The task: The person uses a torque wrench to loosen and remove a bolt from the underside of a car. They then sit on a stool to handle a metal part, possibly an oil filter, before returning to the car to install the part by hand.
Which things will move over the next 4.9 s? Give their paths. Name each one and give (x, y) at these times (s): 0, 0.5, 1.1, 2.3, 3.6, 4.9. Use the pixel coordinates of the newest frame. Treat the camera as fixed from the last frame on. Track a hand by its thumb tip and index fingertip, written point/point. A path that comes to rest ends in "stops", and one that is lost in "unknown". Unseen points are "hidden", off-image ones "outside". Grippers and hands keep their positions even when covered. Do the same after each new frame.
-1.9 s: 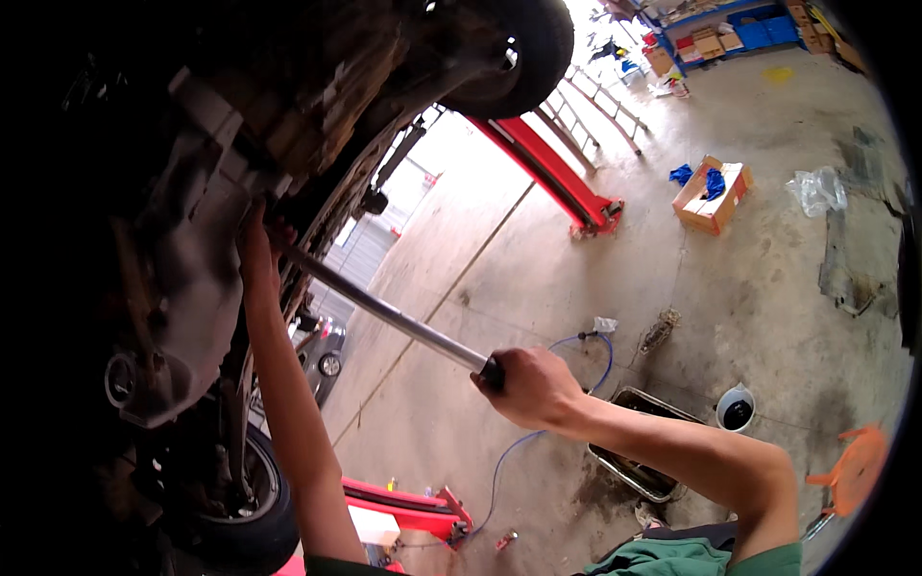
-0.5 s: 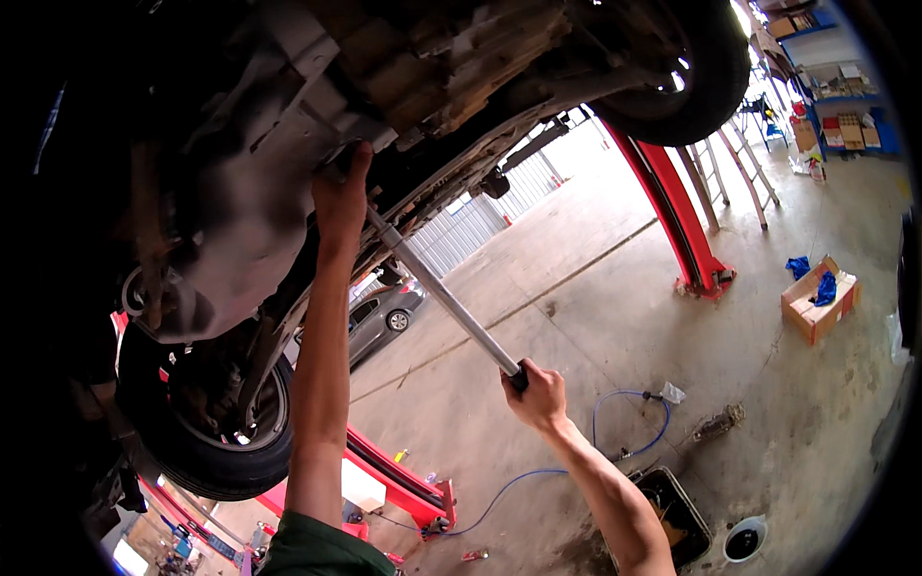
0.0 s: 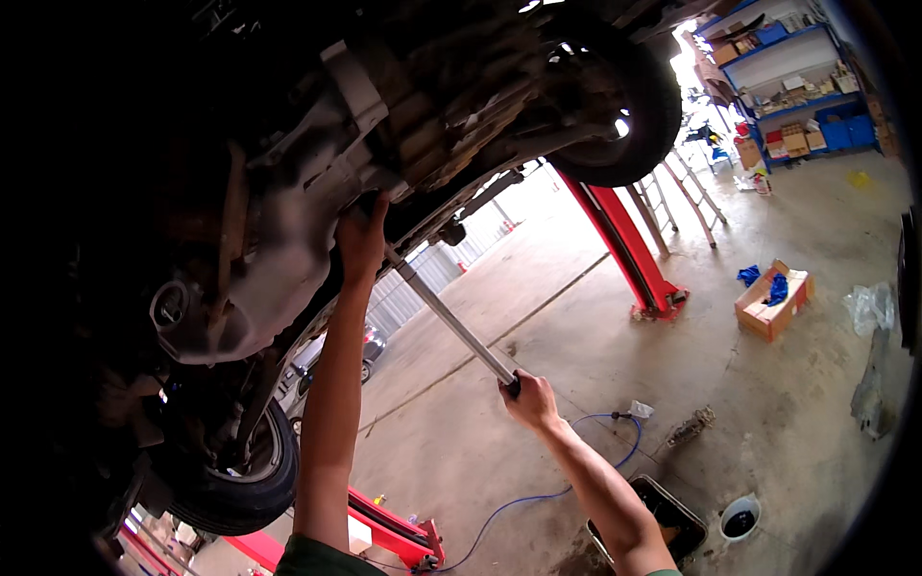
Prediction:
silver torque wrench with black grip: (449, 317) (470, 345) (482, 341) (472, 347) (462, 345) (528, 424)
left hand: (383, 199)/(371, 200) (386, 193)/(382, 200) (386, 191)/(382, 201) (377, 191)/(372, 198) (370, 192)/(361, 195) (410, 320)/(424, 333)
right hand: (503, 382)/(516, 389) (512, 462)/(567, 484) (552, 430)/(571, 440) (548, 434)/(557, 434) (533, 426)/(545, 425) (613, 486)/(625, 483)

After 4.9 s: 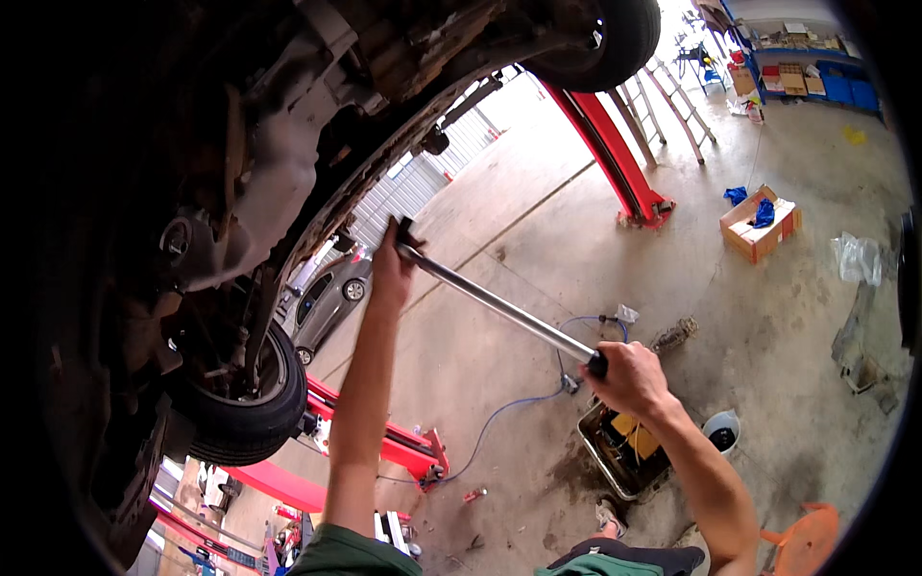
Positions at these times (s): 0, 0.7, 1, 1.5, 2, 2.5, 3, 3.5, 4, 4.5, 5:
silver torque wrench with black grip: (504, 307) (574, 545) outside outside (798, 552) (800, 552) (810, 547) hidden hidden hidden hidden
left hand: (391, 220)/(405, 230) (500, 549)/(503, 552) outside (711, 524)/(712, 536) (796, 498)/(785, 513) (800, 511)/(788, 517) (698, 552)/(690, 553) (662, 537)/(660, 545) (746, 456)/(746, 463) (701, 357)/(704, 362) (670, 349)/(673, 351)
right hand: (586, 368)/(598, 367) (636, 527)/(641, 522) outside outside unknown

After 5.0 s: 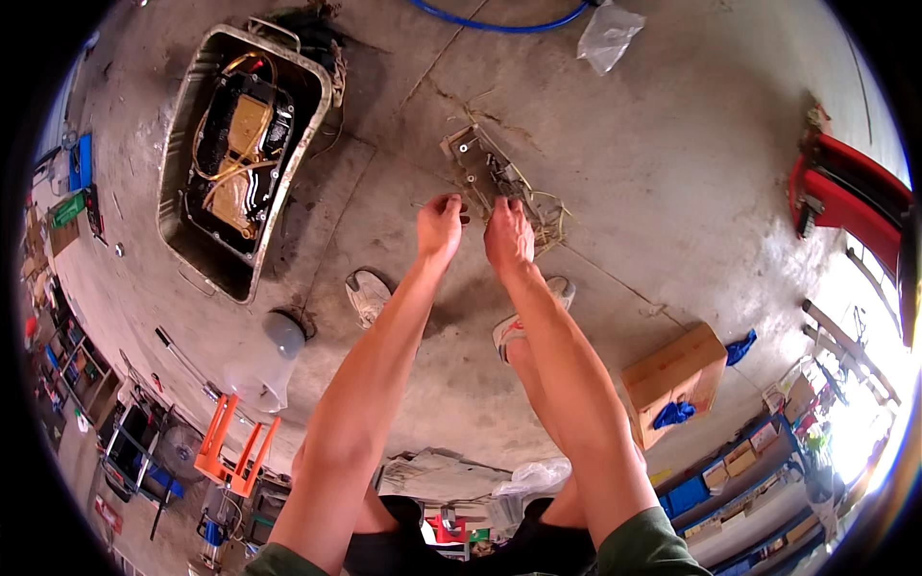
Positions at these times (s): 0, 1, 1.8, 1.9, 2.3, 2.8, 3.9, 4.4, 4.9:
dirty ribbed metal cover plate: (490, 180) (490, 180) (490, 180) (490, 180) (490, 180) (490, 180) (490, 180) (509, 188) (553, 136)
left hand: (457, 196)/(461, 197) (436, 177)/(470, 170) (428, 181)/(451, 165) (427, 181)/(450, 164) (425, 181)/(449, 165) (428, 176)/(455, 165) (424, 177)/(444, 174) (426, 182)/(431, 198) (441, 176)/(458, 184)
right hand: (501, 222)/(502, 206) (452, 216)/(450, 201) (500, 172)/(502, 157) (501, 166)/(504, 151) (494, 168)/(500, 161) (493, 174)/(499, 169) (473, 196)/(488, 198) (531, 187)/(541, 181) (557, 156)/(557, 144)

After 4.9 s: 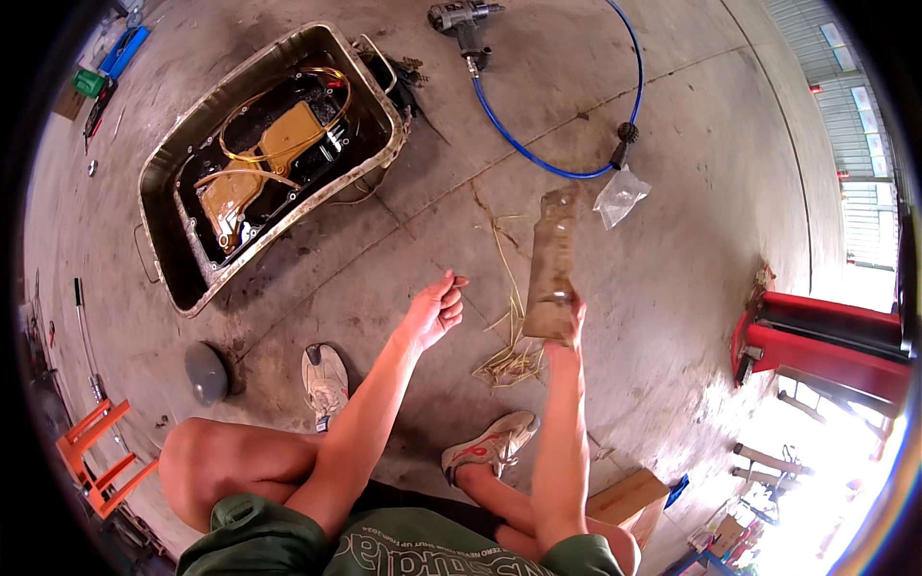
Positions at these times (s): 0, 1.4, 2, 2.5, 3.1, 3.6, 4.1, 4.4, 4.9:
dirty ribbed metal cover plate: (552, 266) (468, 291) (477, 244) (457, 231) hidden hidden hidden hidden hidden
left hand: (448, 271)/(462, 285) (426, 261)/(457, 274) (416, 218)/(463, 216) (317, 209)/(414, 198) unknown
right hand: (556, 283)/(555, 274) (496, 295)/(512, 287) (554, 283)/(510, 267) (638, 295)/(560, 262) unknown

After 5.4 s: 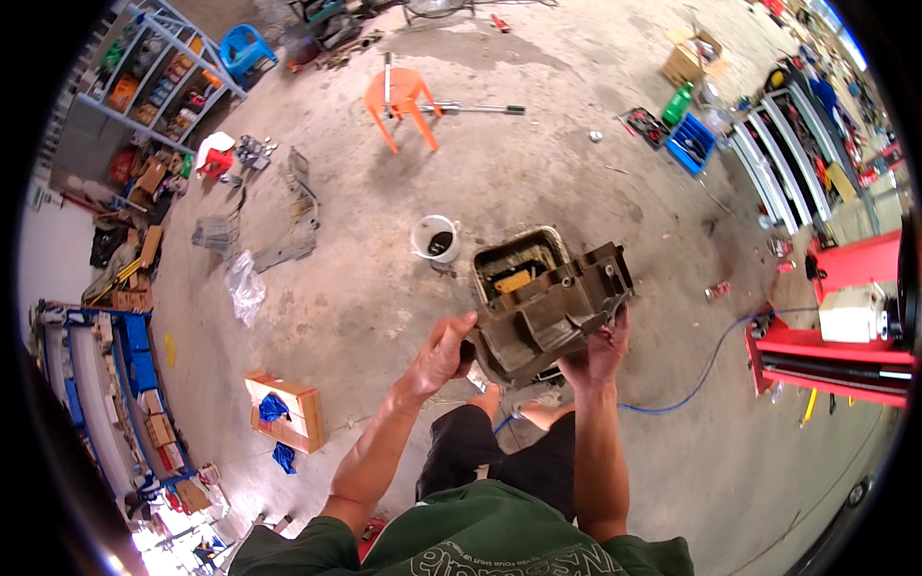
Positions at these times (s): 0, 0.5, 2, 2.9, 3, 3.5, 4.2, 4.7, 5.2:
dirty ribbed metal cover plate: (550, 314) (465, 240) hidden hidden hidden hidden hidden hidden hidden
left hand: (464, 309)/(476, 337) (371, 298)/(415, 317) unknown
right hand: (626, 302)/(584, 278) (531, 223)/(487, 211) unknown

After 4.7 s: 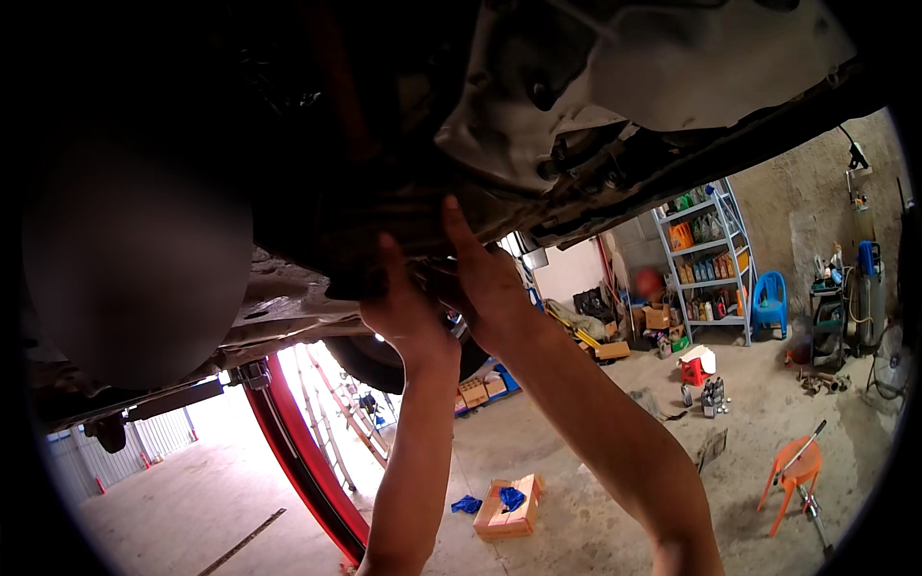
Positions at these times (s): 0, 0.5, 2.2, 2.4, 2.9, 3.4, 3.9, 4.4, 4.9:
left hand: (383, 239)/(404, 247) (384, 242)/(399, 243) (384, 242)/(409, 259) (382, 240)/(407, 262) (376, 236)/(401, 252) (382, 237)/(408, 248) (370, 236)/(410, 266) (376, 238)/(414, 234) (373, 233)/(414, 227)
right hand: (452, 203)/(433, 235) (456, 206)/(437, 231) (449, 198)/(432, 233) (448, 199)/(435, 228) (450, 198)/(446, 221) (441, 200)/(433, 239) (443, 194)/(423, 238) (444, 302)/(440, 282) (433, 287)/(420, 259)

